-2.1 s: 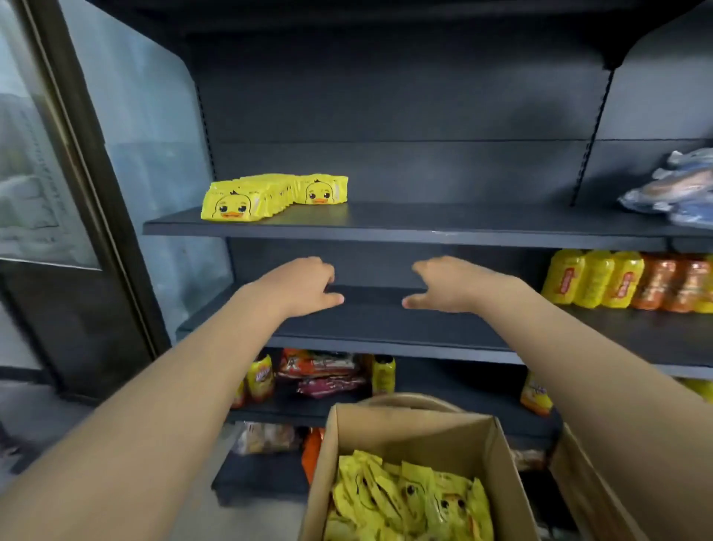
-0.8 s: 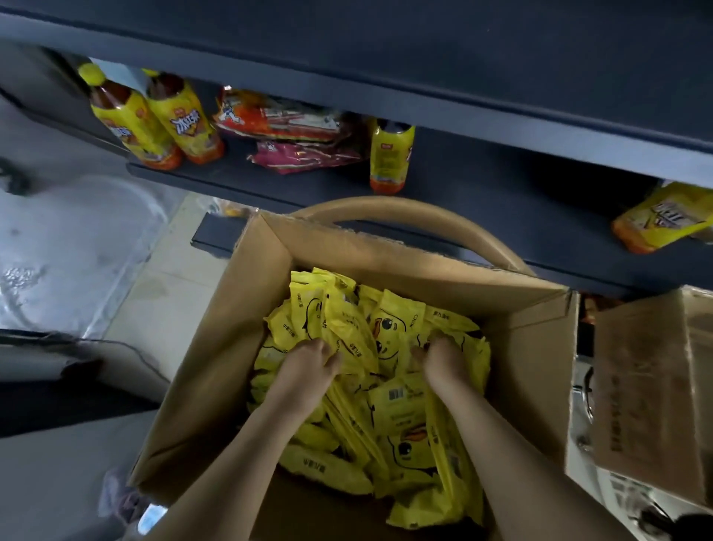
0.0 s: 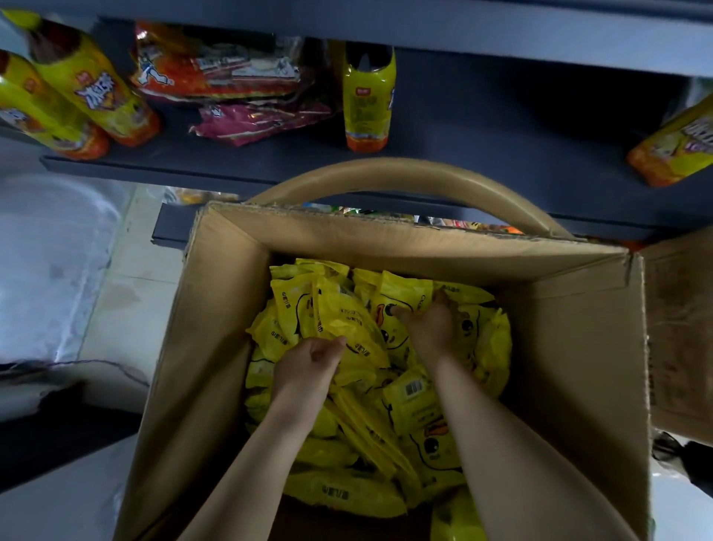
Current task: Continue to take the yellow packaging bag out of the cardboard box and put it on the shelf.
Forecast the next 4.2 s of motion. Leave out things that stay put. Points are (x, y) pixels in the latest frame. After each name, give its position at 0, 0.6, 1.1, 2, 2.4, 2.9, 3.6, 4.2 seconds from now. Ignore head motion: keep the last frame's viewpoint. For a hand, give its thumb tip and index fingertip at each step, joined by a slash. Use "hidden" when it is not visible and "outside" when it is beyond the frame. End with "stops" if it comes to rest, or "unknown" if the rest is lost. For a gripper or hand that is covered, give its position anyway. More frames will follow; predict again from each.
yellow duck wipes pack: (399, 312) (427, 303) (508, 355) (472, 343) (478, 343) (537, 474) hidden hidden
yellow duck wipes pack: (351, 327) (351, 327) (388, 316) (405, 325) (391, 318) (359, 425) hidden hidden
left hand: (341, 335)/(339, 344) (349, 332)/(367, 350) (385, 326)/(416, 344) (394, 325)/(386, 312) (383, 309)/(376, 294) (348, 349)/(344, 346) unknown
right hand: (391, 306)/(440, 293) (460, 289)/(470, 293) (564, 324)/(575, 319) (485, 326)/(500, 325) (498, 327)/(510, 321) (590, 393)/(579, 393) unknown

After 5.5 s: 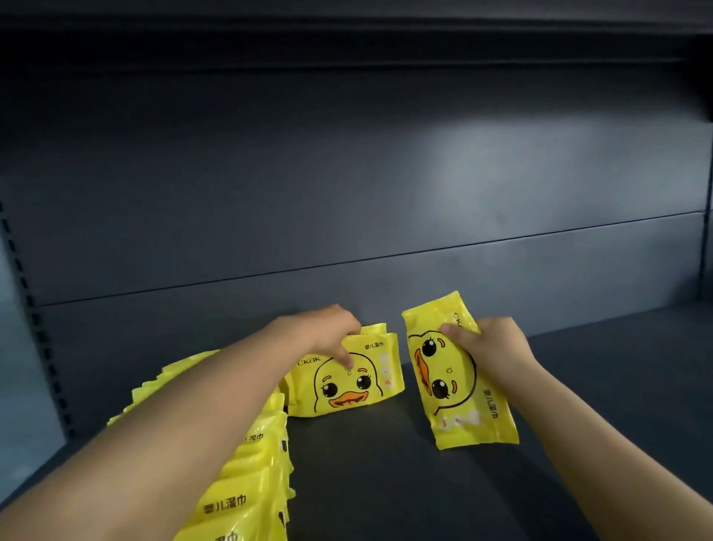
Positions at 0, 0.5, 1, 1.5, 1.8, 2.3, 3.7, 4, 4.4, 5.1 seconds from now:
yellow duck wipes pack: (457, 370) (440, 360) (355, 389) (351, 391) (340, 387) (347, 384) stops
left hand: (355, 367)/(346, 348) (339, 368)/(340, 335) (280, 315)/(270, 309) (296, 337)/(285, 337) (279, 334)/(269, 337) (293, 312)/(290, 311) unknown
right hand: (441, 320)/(457, 346) (417, 316)/(432, 338) (306, 377)/(327, 362) (317, 367)/(329, 341) (312, 360)/(316, 334) (371, 353)/(385, 335) unknown

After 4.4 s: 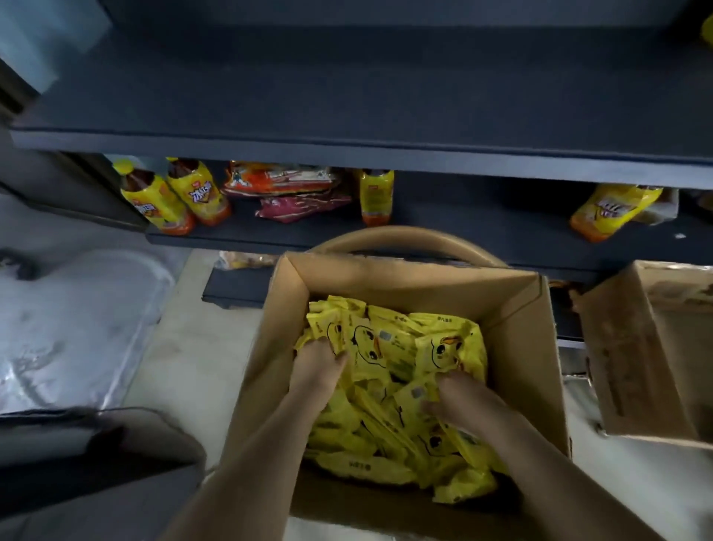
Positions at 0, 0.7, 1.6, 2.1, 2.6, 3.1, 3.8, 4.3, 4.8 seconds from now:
yellow duck wipes pack: (364, 346) (367, 346) (310, 384) (312, 385) (313, 382) (188, 410) hidden hidden outside
yellow duck wipes pack: (329, 329) (329, 329) (346, 338) (370, 334) (398, 348) (391, 386) hidden hidden outside
left hand: (348, 351)/(335, 357) (362, 344)/(351, 345) (304, 380)/(293, 386) (306, 378)/(291, 385) (308, 372)/(299, 377) (181, 374)/(180, 371) unknown
right hand: (417, 401)/(434, 383) (424, 358)/(430, 367) (344, 343)/(359, 365) (386, 340)/(387, 349) (410, 348)/(416, 345) (438, 355)/(426, 349) unknown

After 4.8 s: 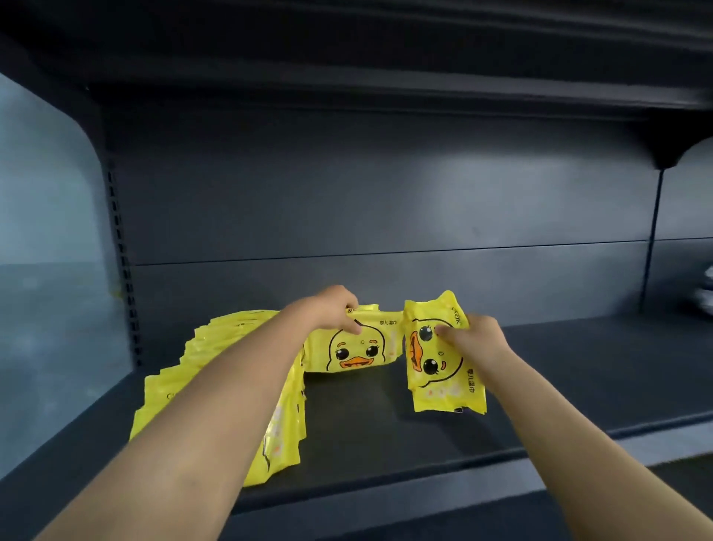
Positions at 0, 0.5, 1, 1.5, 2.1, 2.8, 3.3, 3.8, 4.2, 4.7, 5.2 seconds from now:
yellow duck wipes pack: (443, 354) (428, 343) (417, 340) (356, 357) (352, 354) (414, 385) stops
left hand: (363, 329)/(354, 321) (352, 338)/(339, 326) (335, 321)/(332, 304) (264, 294)/(253, 297) (295, 285)/(286, 287) (527, 411)/(476, 386) outside unknown
right hand: (434, 322)/(439, 330) (423, 316)/(427, 323) (394, 325)/(397, 319) (328, 350)/(325, 326) (343, 329)/(353, 305) (617, 419)/(600, 371) outside unknown

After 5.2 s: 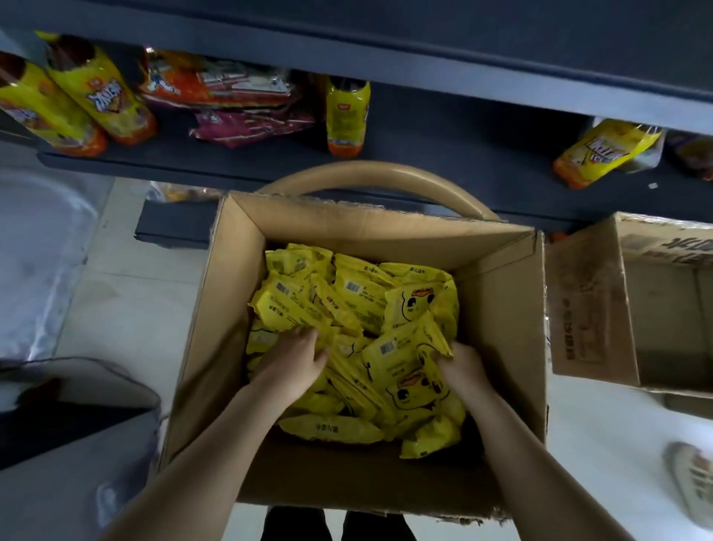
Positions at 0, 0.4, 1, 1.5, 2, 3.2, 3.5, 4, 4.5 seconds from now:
yellow duck wipes pack: (421, 382) (427, 368) (416, 380) (403, 368) (409, 361) hidden hidden hidden hidden
yellow duck wipes pack: (412, 305) (412, 305) (412, 301) (382, 287) (372, 290) hidden hidden hidden hidden
left hand: (330, 343)/(320, 330) (354, 319)/(348, 318) (401, 319)/(397, 314) (370, 282)/(362, 284) (368, 291)/(360, 278) unknown
right hand: (433, 354)/(432, 357) (442, 351)/(440, 357) (431, 369)/(435, 373) (421, 358)/(424, 356) (432, 343)/(429, 351) unknown

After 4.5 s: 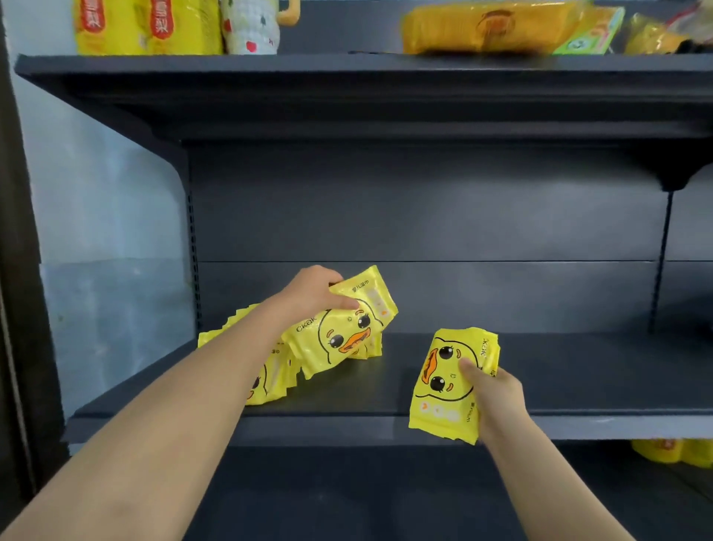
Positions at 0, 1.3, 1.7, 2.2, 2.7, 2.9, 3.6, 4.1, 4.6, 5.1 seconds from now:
yellow duck wipes pack: (453, 383) (408, 322) (348, 345) (343, 349) (353, 347) (353, 347) (353, 347) (353, 347) hidden hidden
yellow duck wipes pack: (342, 320) (343, 340) hidden hidden hidden hidden hidden hidden hidden hidden
left hand: (361, 303)/(348, 301) (322, 301)/(317, 299) (289, 306)/(282, 301) (288, 318)/(282, 316) (310, 303)/(297, 301) (354, 320)/(332, 311) outside outside outside outside
right hand: (460, 357)/(462, 362) (401, 303)/(408, 305) (333, 340)/(339, 321) (331, 341)/(339, 315) (381, 320)/(399, 296) (444, 342)/(456, 306) outside outside outside outside

